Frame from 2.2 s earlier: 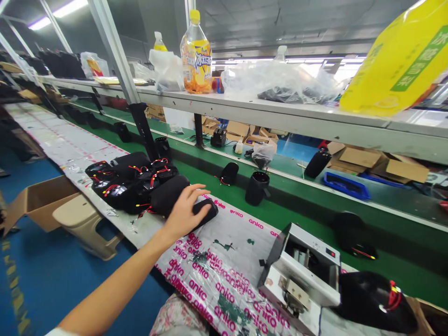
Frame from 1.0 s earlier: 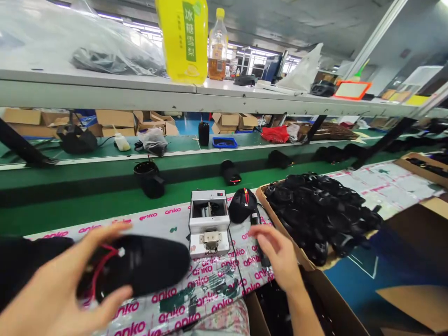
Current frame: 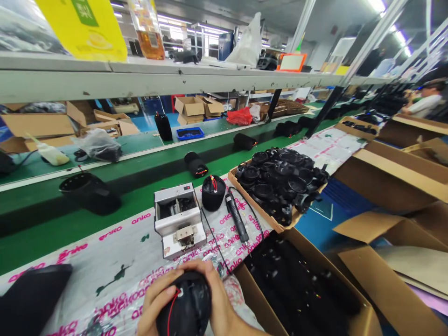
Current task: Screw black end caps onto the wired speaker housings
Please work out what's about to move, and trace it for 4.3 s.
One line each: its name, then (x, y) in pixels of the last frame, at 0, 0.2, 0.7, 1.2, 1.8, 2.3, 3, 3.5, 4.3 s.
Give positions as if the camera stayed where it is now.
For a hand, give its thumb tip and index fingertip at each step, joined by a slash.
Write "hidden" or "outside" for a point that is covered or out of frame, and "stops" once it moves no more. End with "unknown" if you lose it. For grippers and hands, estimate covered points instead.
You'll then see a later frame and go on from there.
black cylindrical speaker housing with wires: (184, 305) (172, 297) (161, 296) (144, 308) (150, 304) (143, 309) (148, 311) (136, 314) (146, 299)
black round end cap with strap: hidden hidden (267, 188) (205, 275) (192, 284) (192, 284) (192, 284) (204, 277) (191, 259)
right hand: (212, 265)/(181, 271) (226, 248)/(203, 246) (261, 190)/(267, 195) (210, 288)/(206, 287) (150, 259)/(157, 265) (153, 274)/(151, 276) (152, 270)/(152, 277) (212, 288)/(196, 262) (204, 240)/(183, 248)

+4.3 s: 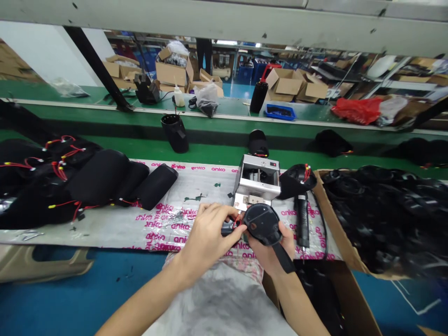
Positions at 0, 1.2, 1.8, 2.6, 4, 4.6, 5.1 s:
black cylindrical speaker housing with wires: (229, 227) (225, 233) stops
black round end cap with strap: (262, 224) (255, 219) (252, 223) (244, 229) (222, 229) stops
left hand: (241, 221)/(237, 217) (235, 222)/(238, 222) (232, 224)/(234, 225) (232, 224)/(232, 233) (206, 231)/(213, 209) (204, 229)/(213, 212) (217, 209)/(228, 211)
right hand: (278, 217)/(254, 211) (263, 240)/(252, 200) (260, 243)/(248, 201) (246, 262)/(243, 205) (237, 232)/(238, 219) (236, 233)/(234, 222) (238, 228)/(238, 225)

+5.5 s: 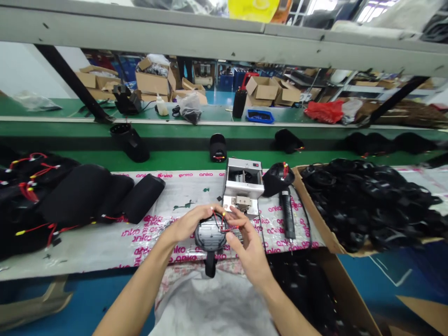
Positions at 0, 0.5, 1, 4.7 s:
black electric screwdriver: (288, 215) (291, 214) (308, 211) (273, 190)
right hand: (233, 228)/(232, 225) (283, 198)/(291, 199) (339, 197)/(299, 203) unknown

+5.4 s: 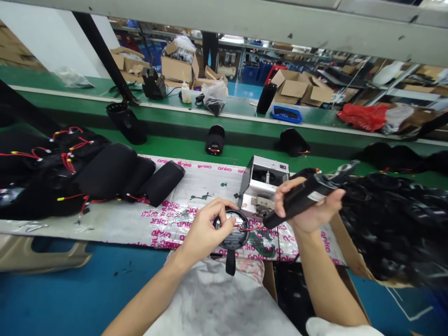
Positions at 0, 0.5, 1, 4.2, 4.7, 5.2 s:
black electric screwdriver: (302, 198) (342, 232) (317, 214) (406, 227) (309, 200) (365, 269)
left hand: (232, 218)/(221, 227) (231, 222)/(249, 221) (233, 221)/(247, 222) (230, 258)/(230, 224) (221, 248)/(221, 236) (231, 255)/(230, 228)
right hand: (372, 194)/(290, 191) (363, 235)/(309, 229) (275, 220)/(258, 230) unknown

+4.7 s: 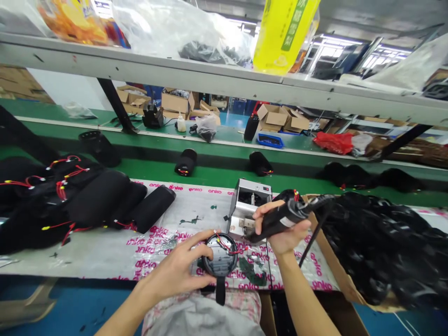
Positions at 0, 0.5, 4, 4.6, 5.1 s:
black electric screwdriver: (281, 219) (302, 275) (297, 252) stops
black cylindrical speaker housing with wires: hidden hidden (200, 226) (214, 245) (217, 248)
black round end cap with strap: hidden hidden hidden (317, 264) (244, 263)
left hand: (209, 277)/(208, 262) (217, 284)/(217, 252) (195, 235)/(206, 198) (216, 263)/(211, 228) (220, 240)/(216, 243)
right hand: (309, 225)/(259, 215) (344, 281)/(319, 281) (324, 199)/(330, 189) (319, 276)/(332, 268) (251, 286)/(245, 268)

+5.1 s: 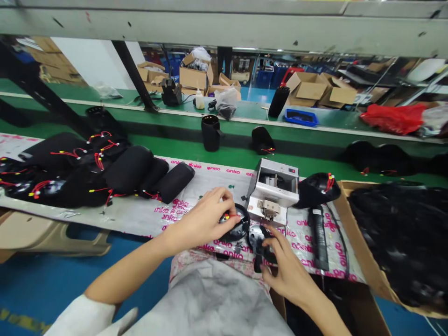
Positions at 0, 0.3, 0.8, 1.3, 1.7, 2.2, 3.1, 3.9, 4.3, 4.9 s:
black cylindrical speaker housing with wires: (234, 224) (236, 229) (237, 234) (241, 235) (244, 236) (241, 232) (236, 231) (239, 231) (238, 231) (235, 235)
black round end cap with strap: (260, 241) (260, 241) (272, 227) (260, 251) (277, 240) (269, 220) (266, 226) (268, 229) (265, 233) (238, 232)
left hand: (237, 217)/(233, 219) (244, 218)/(238, 224) (256, 226)/(248, 227) (253, 225)/(252, 221) (255, 227)/(254, 231) (251, 227)/(256, 230) (238, 224)/(228, 233) (249, 224)/(249, 229) (248, 231)/(248, 232) (222, 212)/(232, 211)
right hand: (265, 262)/(260, 245) (254, 246)/(256, 225) (291, 225)/(269, 204) (263, 252)/(261, 232) (275, 246)/(271, 224) (274, 226)/(265, 202) (268, 237)/(261, 205) (266, 249)/(259, 209) (263, 250)/(259, 206) (228, 262)/(242, 211)

